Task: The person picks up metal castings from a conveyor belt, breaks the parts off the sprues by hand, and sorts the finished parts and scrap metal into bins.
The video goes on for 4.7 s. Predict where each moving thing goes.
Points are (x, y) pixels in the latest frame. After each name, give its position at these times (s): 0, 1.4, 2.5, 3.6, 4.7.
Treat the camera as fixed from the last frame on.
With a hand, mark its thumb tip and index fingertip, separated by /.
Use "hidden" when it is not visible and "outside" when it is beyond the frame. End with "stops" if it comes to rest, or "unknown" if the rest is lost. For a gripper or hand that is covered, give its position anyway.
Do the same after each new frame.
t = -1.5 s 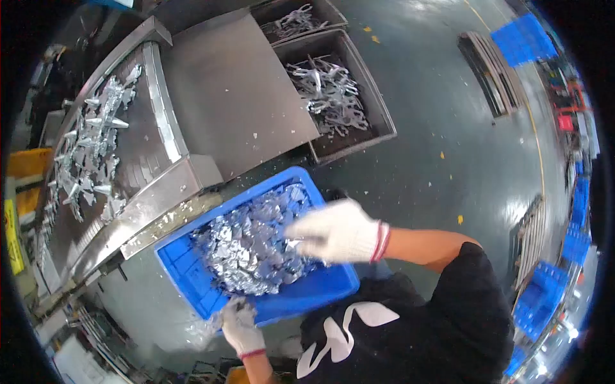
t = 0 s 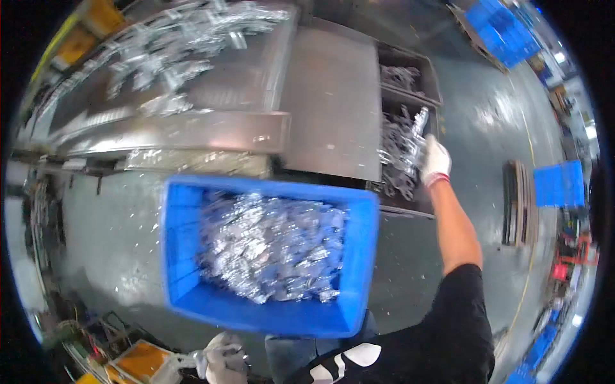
metal casting with forked sprue: (200, 362) (74, 160) (128, 152) hidden hidden
bunch of metal castings: hidden hidden (109, 58) (134, 66) (123, 56)
left hand: (212, 349)/(223, 337) (69, 186)/(80, 179) (108, 169)/(119, 173) (116, 91)/(115, 93) (127, 100)/(136, 91)
right hand: (430, 134)/(423, 141) (74, 173)/(78, 166) (139, 141)/(146, 137) (233, 24)/(244, 32) (233, 19)/(261, 15)

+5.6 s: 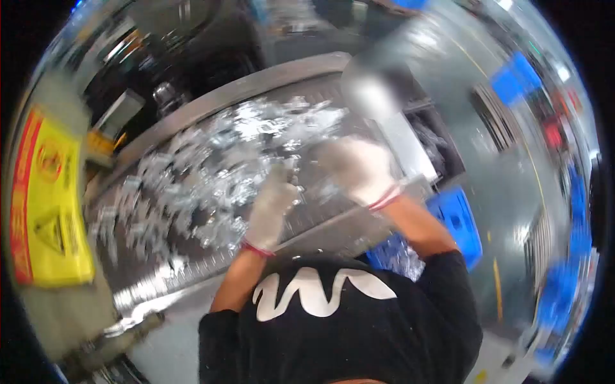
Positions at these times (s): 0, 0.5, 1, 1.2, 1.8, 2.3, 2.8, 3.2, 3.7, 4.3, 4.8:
silver metal casting: hidden (326, 196) (322, 195) (326, 196) (321, 191) (357, 180) (336, 213) (340, 203) (386, 145) hidden hidden
silver metal casting: hidden hidden hidden hidden hidden hidden hidden hidden hidden (323, 166) (331, 191)
left hand: (297, 197)/(284, 178) (313, 166)/(328, 167) (320, 172)/(326, 174) (334, 195)/(340, 193) (306, 153)/(328, 159) (331, 220)/(336, 204) (335, 213)/(328, 210) (355, 188)/(358, 195) (392, 176)/(378, 160) (321, 155)/(329, 142) (319, 180)/(313, 182)
right hand: (327, 164)/(325, 152) (346, 194)/(336, 182) (362, 180)/(350, 172) (346, 174)/(335, 166) (417, 234)/(428, 224) (366, 199)/(363, 193) (355, 202)/(353, 190) (347, 213)/(342, 212) (411, 249)/(424, 240) (345, 172)/(361, 157) (352, 200)/(349, 196)

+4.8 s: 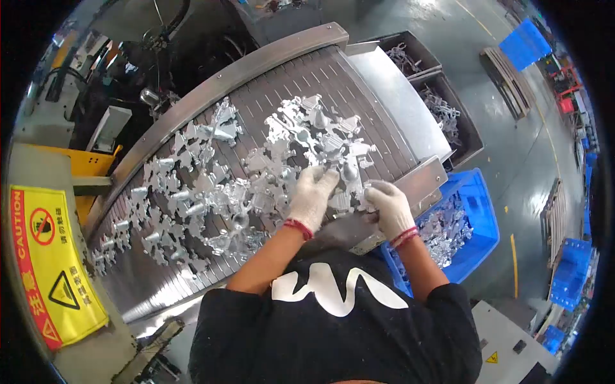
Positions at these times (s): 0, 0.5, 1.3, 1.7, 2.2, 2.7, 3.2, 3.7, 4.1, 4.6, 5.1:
silver metal casting: (348, 182) (334, 220) (319, 232) (335, 204) (346, 205) (350, 211) (350, 227) (358, 230) (385, 175) (362, 216) (451, 157)
left hand: (334, 174)/(328, 173) (297, 178)/(309, 180) (310, 247)/(319, 233) (345, 216)/(344, 214) (346, 222)/(345, 227) (349, 231)/(343, 230) (347, 251)/(350, 251) (347, 259)/(345, 249) (348, 226)/(348, 220) (357, 208)/(354, 202) (429, 238)/(419, 216)
right hand: (371, 191)/(367, 184) (349, 229)/(343, 234) (335, 247)/(332, 252) (344, 225)/(342, 226) (384, 178)/(366, 180) (364, 191)/(368, 185) (423, 235)/(438, 220) (363, 216)/(354, 215) (382, 196)/(378, 192) (363, 215)/(358, 221) (455, 148)/(450, 150)

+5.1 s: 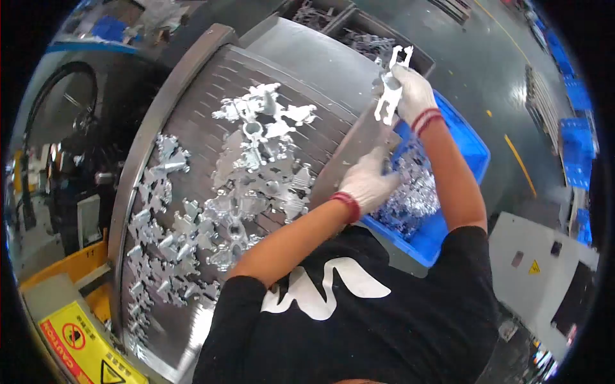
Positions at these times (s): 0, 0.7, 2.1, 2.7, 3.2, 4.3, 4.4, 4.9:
silver metal casting: (266, 106) (227, 104) (238, 250) (244, 232) (243, 220) (257, 234) (257, 237) (241, 248)
left hand: (399, 179)/(382, 160) (305, 206)/(299, 183) (191, 251)/(206, 242) (241, 245)/(254, 235) (246, 236)/(248, 225) (246, 300)/(227, 284) (241, 307)/(213, 298) (237, 261)/(236, 253)
right hand: (389, 74)/(385, 78) (245, 93)/(252, 87) (250, 251)/(242, 235) (242, 212)/(231, 186) (228, 228)/(220, 205) (274, 251)/(269, 232) (277, 255)/(272, 237) (281, 228)/(277, 210)

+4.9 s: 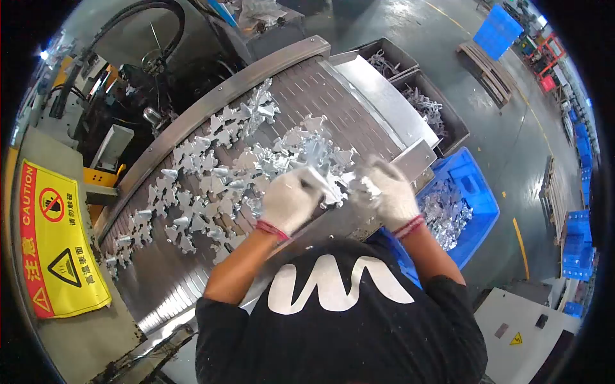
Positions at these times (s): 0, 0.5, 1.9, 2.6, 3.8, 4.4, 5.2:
silver metal casting: (322, 182) (340, 175) hidden hidden hidden hidden hidden
bunch of metal castings: hidden hidden (265, 174) (231, 190) hidden hidden hidden
bunch of metal castings: hidden hidden (303, 156) (309, 174) (261, 115) (260, 84) (270, 119)
left hand: (321, 185)/(319, 182) (350, 172)/(350, 173) (249, 146)/(246, 148) (199, 193)/(199, 190) (293, 182)/(305, 160) (266, 134)/(251, 124) (289, 143)/(272, 139)
right hand: (373, 166)/(366, 160) (349, 194)/(349, 186) (324, 167)/(324, 158) (333, 156)/(338, 146) (281, 117)/(276, 106) (270, 97)/(271, 83) (294, 149)/(295, 139)

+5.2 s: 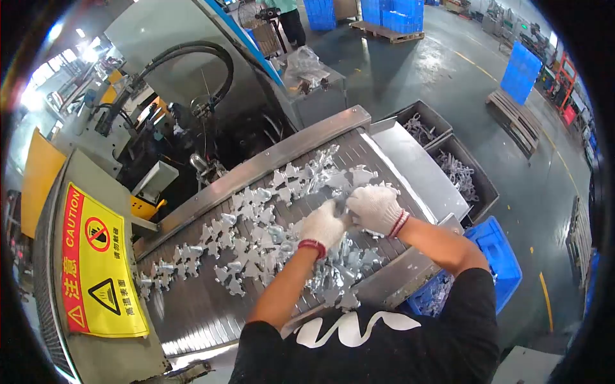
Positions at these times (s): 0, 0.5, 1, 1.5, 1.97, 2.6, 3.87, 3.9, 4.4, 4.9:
bunch of metal castings: (336, 187) (345, 176) (221, 264) hidden hidden hidden hidden hidden hidden hidden
tangled cluster of shiny castings: (338, 269) (338, 269) (338, 269) (328, 259) (274, 263) (236, 291) (213, 284) stops
silver metal casting: hidden hidden hidden hidden hidden hidden (294, 275) (295, 268) (313, 280) (323, 282)
left hand: (354, 213)/(335, 205) (339, 221)/(334, 210) (220, 285)/(220, 278) (313, 273)/(296, 264) (282, 300)/(281, 294) (220, 312)/(225, 300) (310, 298)/(306, 271) (316, 299)/(309, 268) (287, 265)/(314, 259) (308, 264)/(330, 267)
right hand: (356, 218)/(357, 208) (361, 200)/(360, 193) (264, 251)/(253, 233) (342, 268)/(341, 257) (287, 293)/(281, 287) (246, 253)/(245, 257) (314, 250)/(314, 241) (319, 243)/(320, 233) (347, 277)/(342, 260) (330, 284)/(332, 275)

